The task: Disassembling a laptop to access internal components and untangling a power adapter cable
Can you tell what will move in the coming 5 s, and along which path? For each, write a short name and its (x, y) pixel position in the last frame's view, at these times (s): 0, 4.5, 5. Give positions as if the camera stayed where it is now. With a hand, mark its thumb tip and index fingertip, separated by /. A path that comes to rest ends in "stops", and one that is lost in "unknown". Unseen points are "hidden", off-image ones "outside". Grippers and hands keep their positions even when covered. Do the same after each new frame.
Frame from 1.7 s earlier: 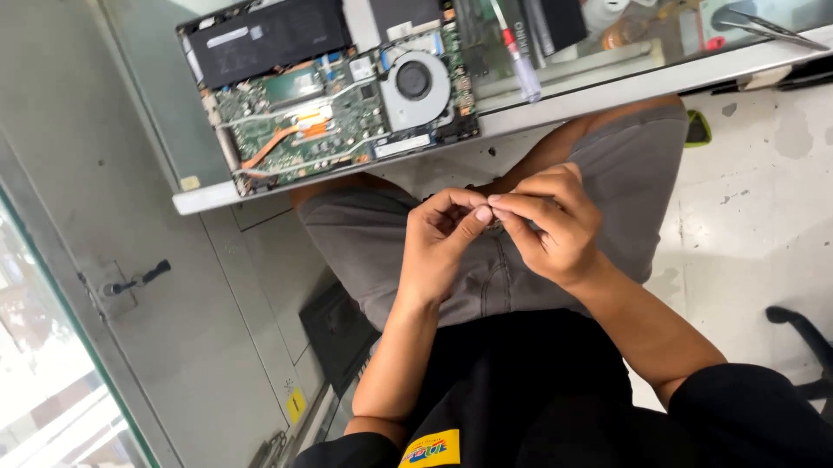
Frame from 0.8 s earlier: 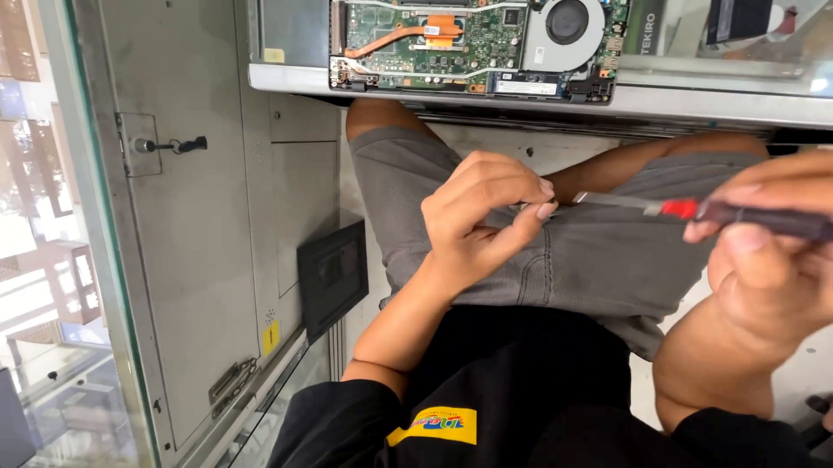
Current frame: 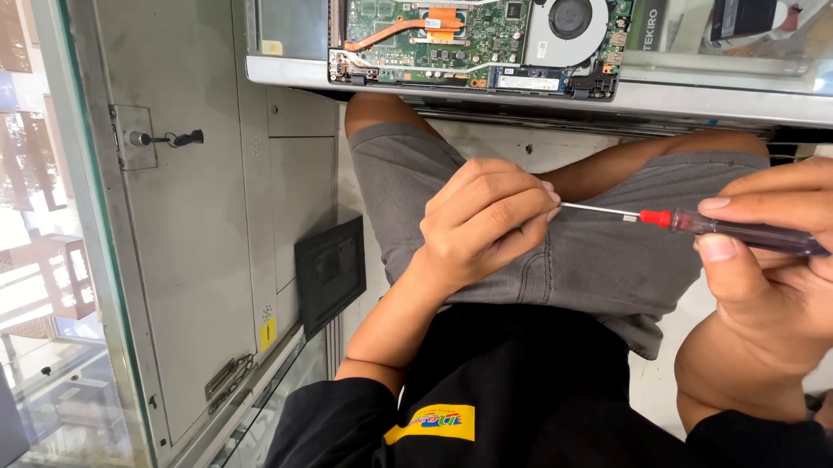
gray ASUS laptop with exposed motherboard: (475, 13) (475, 13) outside

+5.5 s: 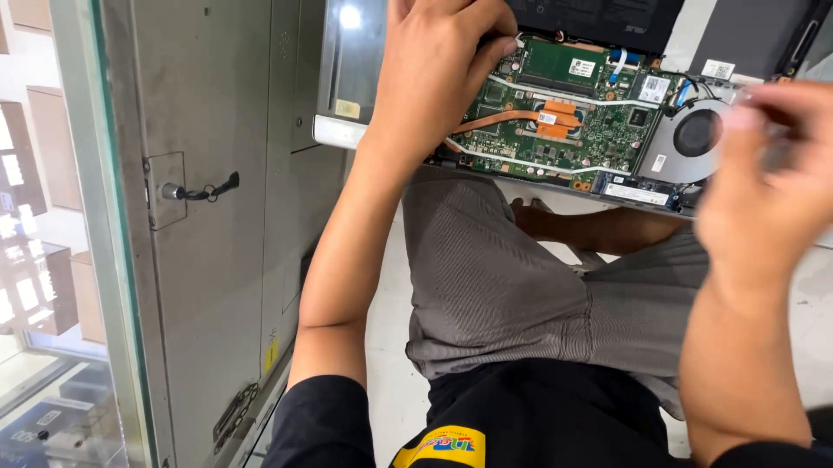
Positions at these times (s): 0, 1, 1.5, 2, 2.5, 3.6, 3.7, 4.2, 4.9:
gray ASUS laptop with exposed motherboard: (618, 68) (631, 89) (635, 98) (636, 102) (626, 119) (612, 134) (618, 124) (617, 149) (607, 156)
small metal connector clip: hidden (521, 35) (514, 40) (515, 44) hidden (509, 38) (510, 26) (507, 32) (502, 10)
left hand: (506, 32)/(499, 42) (457, 19)/(447, 4) (440, 29)/outside (434, 30)/(455, 13) (441, 39)/(459, 36) (472, 8)/(476, 36) (458, 12)/(472, 13) (466, 7)/(480, 14) outside/(476, 17)
right hand: (701, 100)/(700, 86) (534, 21)/(535, 29) (532, 28)/(524, 40) (535, 32)/(526, 44) (542, 30)/(556, 47) (525, 30)/(539, 22) (527, 23)/(544, 14) (522, 35)/(542, 21) (515, 19)/(524, 19)

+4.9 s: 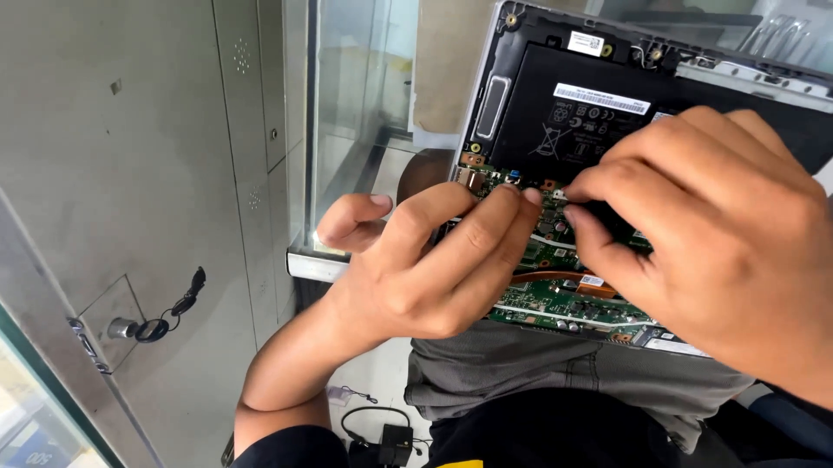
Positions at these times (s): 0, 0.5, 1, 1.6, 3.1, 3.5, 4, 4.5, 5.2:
gray ASUS laptop with exposed motherboard: (644, 227) (639, 228) (640, 227) (649, 232) (641, 223) (643, 222) (655, 218) (655, 218) (664, 219)
left hand: (502, 212)/(520, 213) (503, 207)/(511, 210) (497, 207)/(503, 212) (518, 205)/(530, 208) (525, 209)/(542, 201) (515, 220)/(541, 205) (393, 209)/(458, 172) (313, 223)/(330, 209) (474, 245)/(432, 153)
right hand: (572, 184)/(586, 194) (577, 180)/(575, 186) (567, 176)/(574, 184) (600, 181)/(606, 178) (597, 205)/(579, 189) (594, 226)/(578, 197) (599, 234)/(566, 203) (759, 293)/(743, 219) outside

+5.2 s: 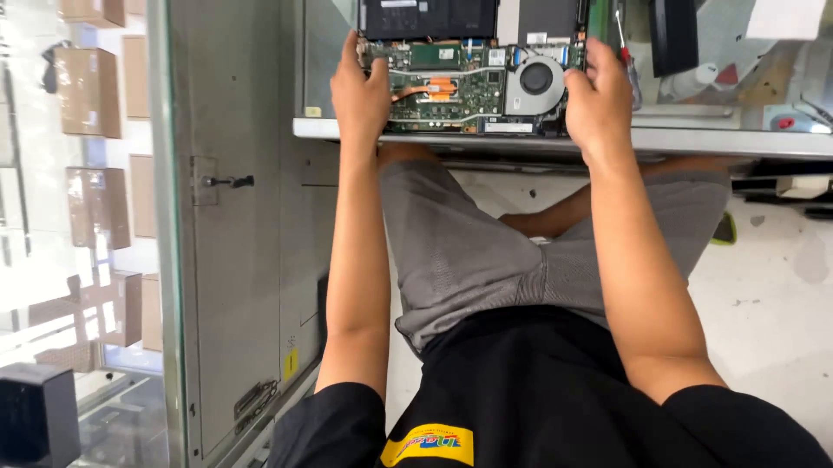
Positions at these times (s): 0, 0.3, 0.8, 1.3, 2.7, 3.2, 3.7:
gray ASUS laptop with exposed motherboard: (471, 55) (473, 56) (461, 27) (466, 44) (454, 92) (457, 93) (431, 51)
left hand: (374, 62)/(353, 33) (366, 51)/(348, 35) (327, 33)/(327, 18) outside (299, 105)/(301, 125) (303, 113)/(302, 130) (287, 81)/(293, 72)
right hand: (576, 70)/(596, 37) (585, 63)/(603, 29) (590, 36)/(588, 2) (608, 63)/(600, 16) outside outside unknown

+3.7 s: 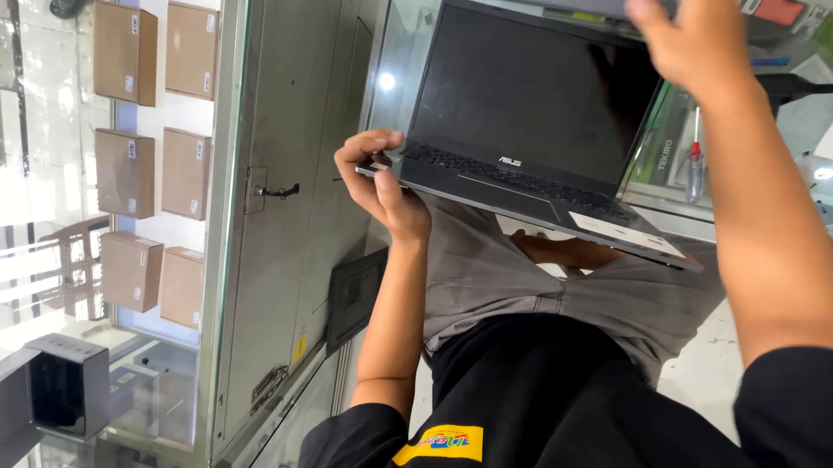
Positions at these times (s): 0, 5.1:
gray ASUS laptop with exposed motherboard: (521, 153) (532, 171)
left hand: (382, 172)/(383, 152) (395, 158)/(397, 172)

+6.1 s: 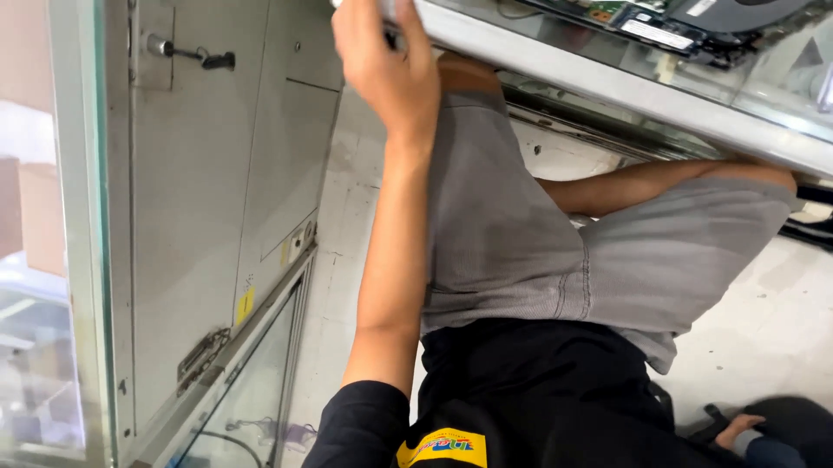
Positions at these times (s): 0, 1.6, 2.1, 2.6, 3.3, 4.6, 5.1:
black power adapter with cable: hidden hidden hidden (709, 263) (500, 288) (465, 280) (466, 288)
left hand: (396, 0)/outside (516, 149)/(511, 130) (543, 155)/(545, 132) (646, 284)/(654, 206) (499, 274)/(478, 286) (412, 231)/(418, 239) (356, 236)/(356, 230)

